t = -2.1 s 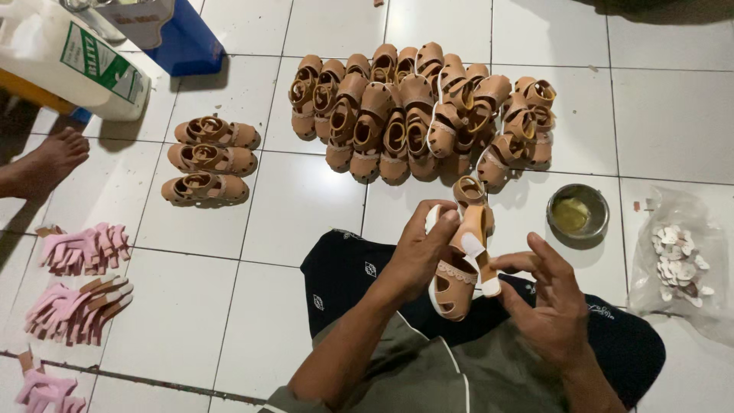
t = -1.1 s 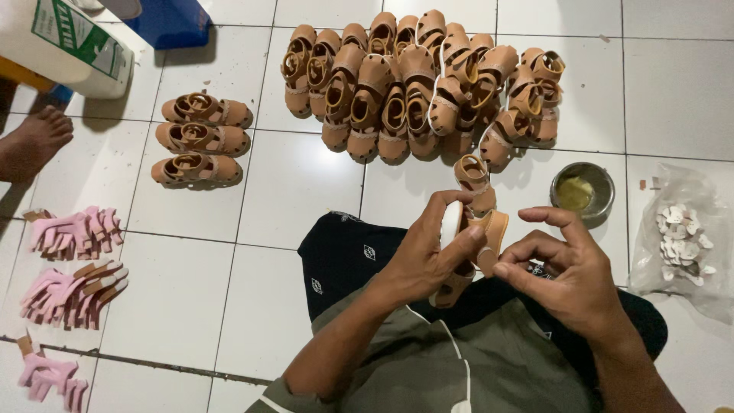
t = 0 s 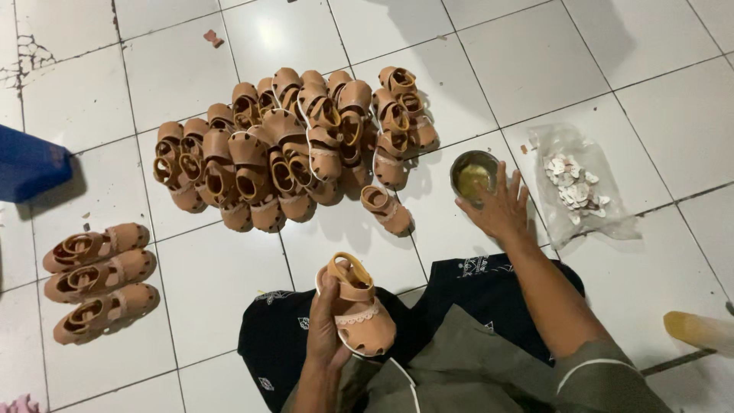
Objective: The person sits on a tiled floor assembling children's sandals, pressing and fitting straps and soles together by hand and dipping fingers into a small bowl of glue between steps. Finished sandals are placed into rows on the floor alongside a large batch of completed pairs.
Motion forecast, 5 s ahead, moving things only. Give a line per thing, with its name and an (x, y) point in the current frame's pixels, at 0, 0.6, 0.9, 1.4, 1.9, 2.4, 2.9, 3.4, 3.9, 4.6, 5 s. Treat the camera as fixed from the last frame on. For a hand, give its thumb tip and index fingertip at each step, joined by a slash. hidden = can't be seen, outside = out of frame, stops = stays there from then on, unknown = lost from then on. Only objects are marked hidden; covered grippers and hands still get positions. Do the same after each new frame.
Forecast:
tan child's sandal with lace trim: (358, 307) (346, 296) (336, 289) (336, 309) (338, 308) (330, 317) (337, 313) (335, 310) (352, 298) (361, 308) (304, 303)
left hand: (326, 279)/(345, 265) (305, 266)/(336, 252) (284, 272)/(310, 246) (275, 291)/(301, 258) (280, 294)/(301, 263) (283, 298)/(300, 278) (295, 291)/(310, 279) (294, 291)/(308, 277) (315, 274)/(332, 262) (326, 289)/(335, 279) (243, 298)/(277, 273)
right hand: (452, 200)/(471, 177) (455, 194)/(475, 180) (453, 195)/(468, 196) (397, 351)/(338, 298) (389, 358)/(337, 300) (385, 366)/(351, 301) (399, 355)/(359, 300) (466, 205)/(473, 185) (469, 208)/(470, 195) (401, 293)/(375, 289) (422, 261)/(418, 227)

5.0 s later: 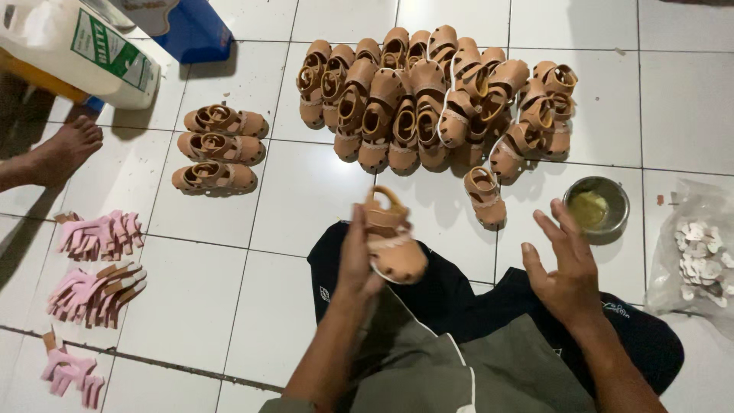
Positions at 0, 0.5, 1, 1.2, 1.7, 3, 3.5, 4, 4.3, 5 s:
tan child's sandal with lace trim: (392, 239) (287, 231) stops
tan child's sandal with lace trim: (485, 197) (484, 196) (477, 208) (500, 227) (491, 235) (509, 253) (476, 251) (452, 252) (449, 245) (475, 239)
left hand: (351, 207)/(383, 201) (254, 210)/(260, 208) (432, 203)/(442, 201) (466, 219)/(482, 228) (477, 236)/(485, 259) (516, 272)/(496, 283) (450, 217)/(446, 193) (444, 216)/(457, 223) (444, 201)/(467, 217) (449, 188)/(493, 190)
right hand: (525, 250)/(540, 216) (477, 217)/(522, 179) (482, 245)/(511, 208) (502, 256)/(540, 237) (489, 272)/(520, 251) (535, 273)/(578, 256) (509, 267)/(513, 227) (538, 220)/(563, 197) (576, 206)/(598, 203) (603, 261)/(539, 227)

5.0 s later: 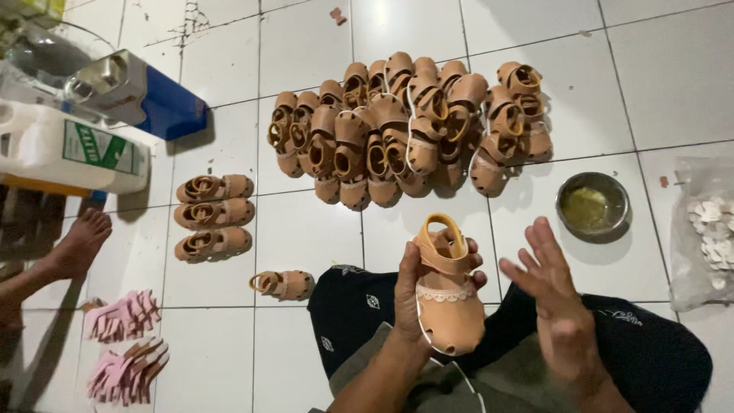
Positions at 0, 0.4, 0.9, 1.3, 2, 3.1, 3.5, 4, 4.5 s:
tan child's sandal with lace trim: (284, 285) (284, 285) (284, 285) (284, 285) (276, 286) (258, 336) (274, 309) (216, 299) (194, 292)
tan child's sandal with lace trim: (446, 287) (440, 323) (448, 323) (442, 323) (422, 258) (369, 332) (336, 314) (254, 294) (229, 291)
left hand: (406, 243)/(452, 235) (391, 280)/(442, 263) (401, 292)/(432, 273) (400, 294)/(421, 276) (294, 275)/(267, 302) (203, 358)/(222, 315) (267, 333)/(287, 298) (202, 309)/(214, 286) (183, 302)/(183, 300)
right hand: (567, 307)/(508, 264) (550, 390)/(461, 310) outside/(463, 320) (490, 381)/(488, 311) (412, 299)/(427, 243) (366, 377)/(373, 302) (332, 357)/(333, 300) (392, 270)/(389, 223) (406, 252)/(411, 209)

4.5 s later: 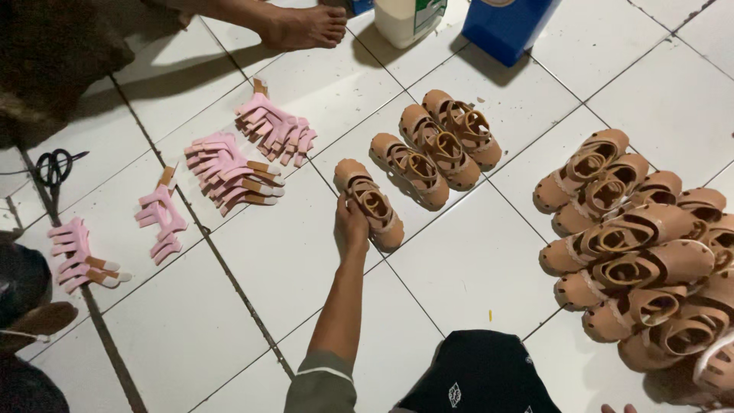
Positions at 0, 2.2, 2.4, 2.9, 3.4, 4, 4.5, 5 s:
tan child's sandal with lace trim: (359, 189) (378, 174) stops
tan child's sandal with lace trim: (381, 221) (403, 210) stops
tan child's sandal with lace trim: (599, 151) (601, 146) (661, 323) outside outside outside outside outside
tan child's sandal with lace trim: (561, 187) (559, 189) (615, 307) outside outside outside stops
left hand: (349, 191)/(342, 183) (602, 179)/(603, 170) (629, 332)/(640, 331) outside outside outside outside outside
right hand: (572, 398)/(625, 376) outside outside outside outside outside outside outside

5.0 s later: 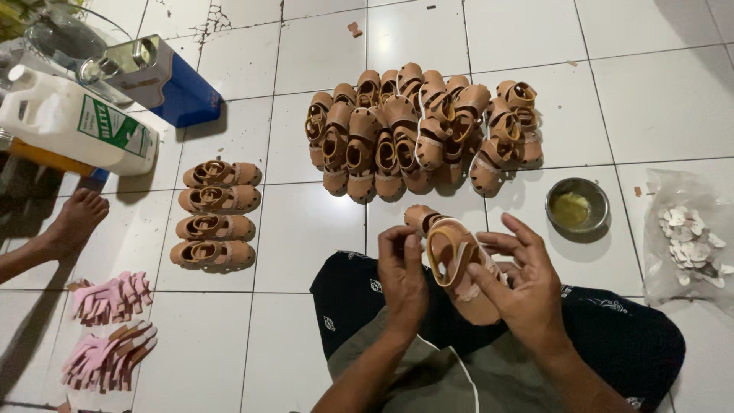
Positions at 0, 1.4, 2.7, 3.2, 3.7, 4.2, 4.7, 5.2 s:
tan child's sandal with lace trim: (464, 273) (477, 275) (482, 268) (471, 260) (476, 261) (475, 263) (449, 276) (433, 270)
left hand: (416, 237)/(425, 233) (472, 277)/(460, 273) (461, 242)/(473, 262) (463, 254)/(468, 279) (472, 263)/(477, 280) (442, 245)/(450, 256) (425, 243)/(437, 232) (405, 236)/(433, 237)
right hand: (475, 271)/(505, 221) (479, 287)/(508, 236) (489, 308)/(512, 294) (497, 287)/(522, 243) (495, 276)/(520, 236) (485, 288)/(518, 239) (469, 272)/(502, 228) (550, 216)/(574, 199)

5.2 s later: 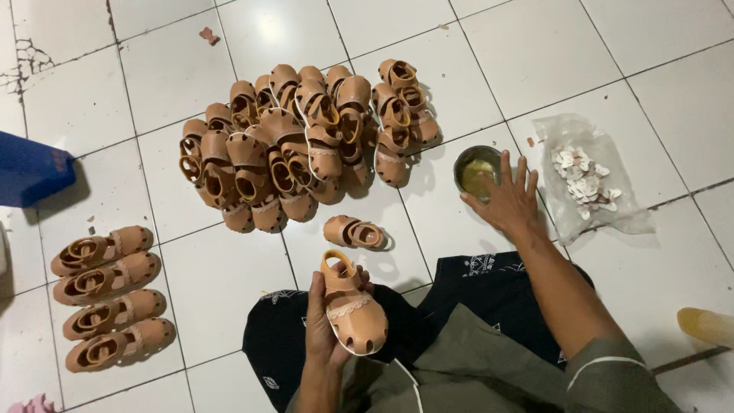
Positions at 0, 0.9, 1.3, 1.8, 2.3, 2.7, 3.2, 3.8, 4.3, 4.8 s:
tan child's sandal with lace trim: (352, 305) (347, 320) (350, 337) (352, 337) (342, 327) (335, 299) (209, 283) (205, 307) stops
tan child's sandal with lace trim: (353, 233) (353, 233) (353, 233) (353, 233) (353, 233) (353, 233) (357, 234) (327, 273) (368, 308) (378, 314)
left hand: (315, 274)/(346, 265) (298, 286)/(339, 266) (298, 301)/(335, 280) (307, 307)/(333, 285) (301, 299)/(322, 278) (313, 310)/(307, 291) (204, 282)/(210, 280) (230, 284)/(261, 275) (329, 295)/(334, 276) (344, 292)/(350, 276)
right hand: (459, 195)/(477, 169) (421, 337)/(371, 292) (410, 357)/(358, 307) (393, 383)/(364, 312) (409, 337)/(390, 273) (364, 315)/(368, 261) (373, 257)/(380, 213) (357, 284)/(330, 254) (377, 314)/(372, 275) (403, 353)/(396, 346)

